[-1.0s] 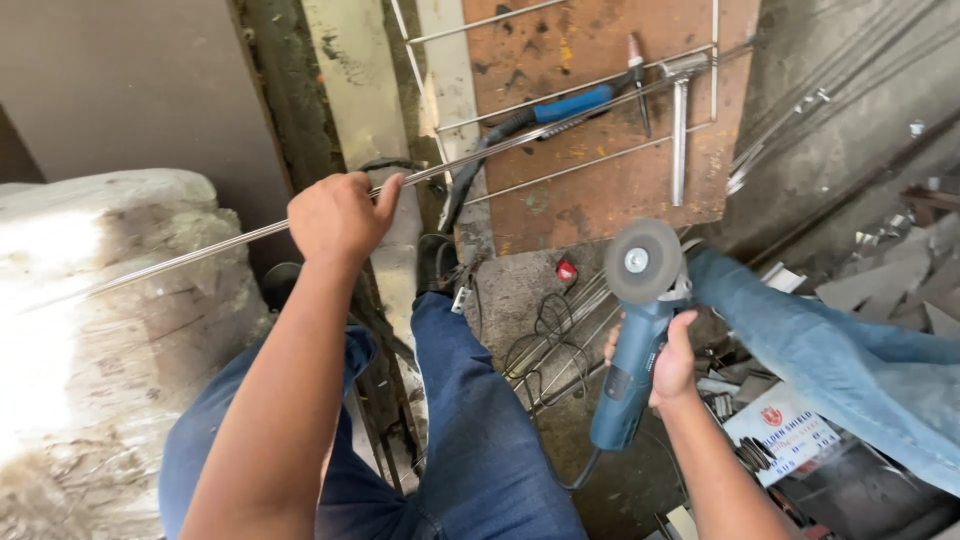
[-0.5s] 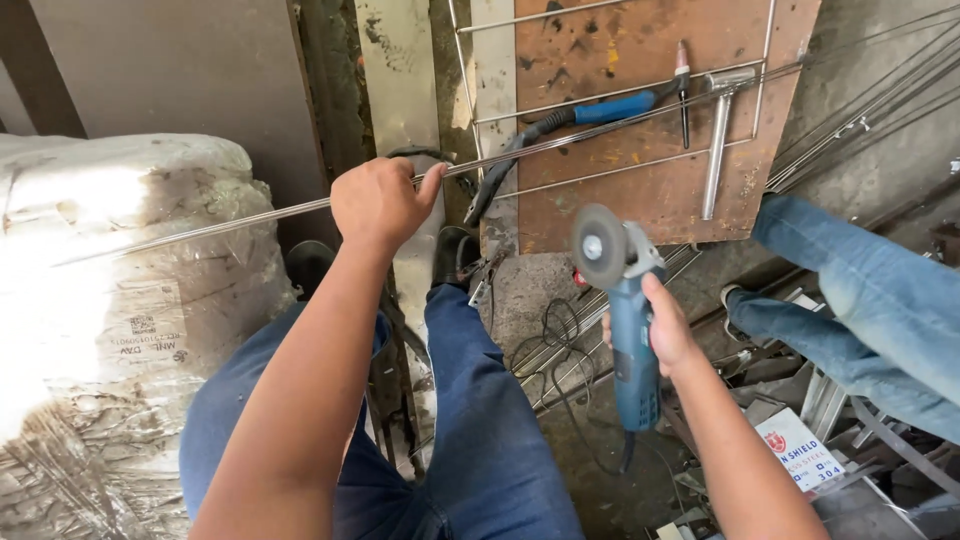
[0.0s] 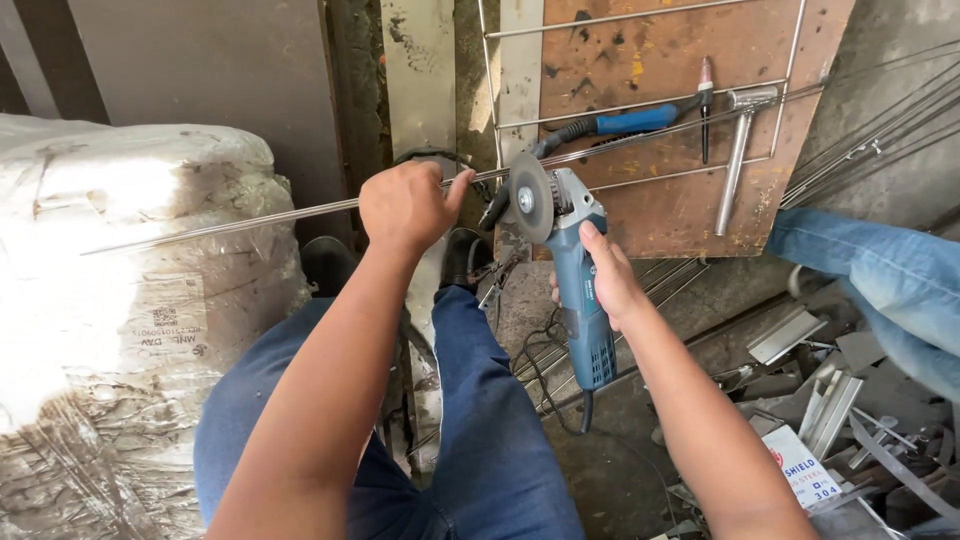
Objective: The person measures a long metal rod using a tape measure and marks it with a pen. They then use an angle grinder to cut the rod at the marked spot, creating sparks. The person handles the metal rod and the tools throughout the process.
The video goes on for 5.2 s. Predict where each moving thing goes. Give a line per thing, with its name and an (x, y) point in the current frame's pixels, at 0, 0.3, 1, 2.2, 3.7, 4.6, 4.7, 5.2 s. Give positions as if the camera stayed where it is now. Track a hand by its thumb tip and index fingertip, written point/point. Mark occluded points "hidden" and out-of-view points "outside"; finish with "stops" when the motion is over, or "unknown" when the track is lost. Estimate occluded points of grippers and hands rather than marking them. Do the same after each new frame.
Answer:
right hand: (581, 223)/(558, 260) (575, 220)/(553, 254) (571, 219)/(554, 249) (572, 218)/(550, 252) (563, 219)/(555, 236) (559, 218)/(553, 233) (561, 218)/(555, 232) (552, 224)/(545, 242)

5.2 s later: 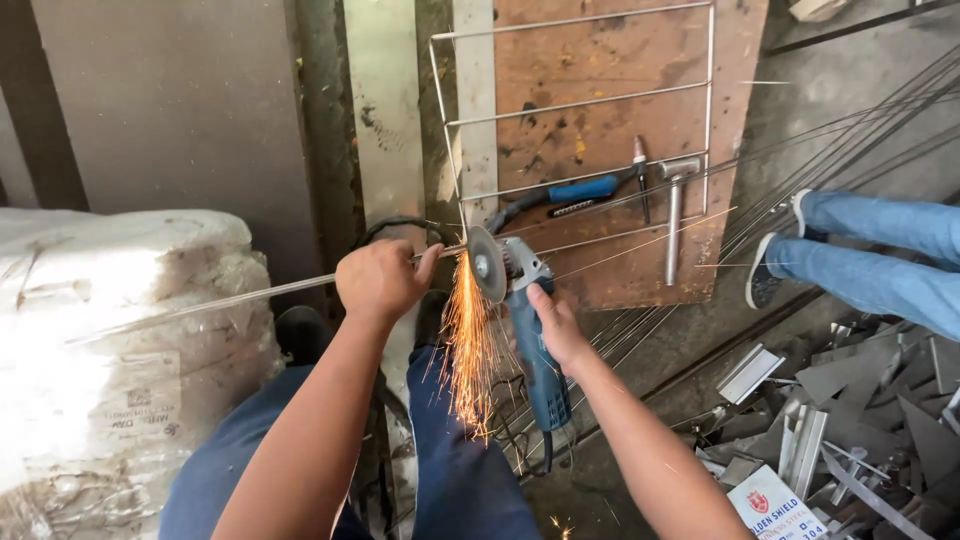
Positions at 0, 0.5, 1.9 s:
blue angle grinder: (526, 326) (530, 320) (565, 368)
bunch of long thin metal rods: (446, 251) (449, 252) (318, 271)
right hand: (511, 287)/(508, 303) (525, 278)/(521, 289) (603, 344)/(544, 350)

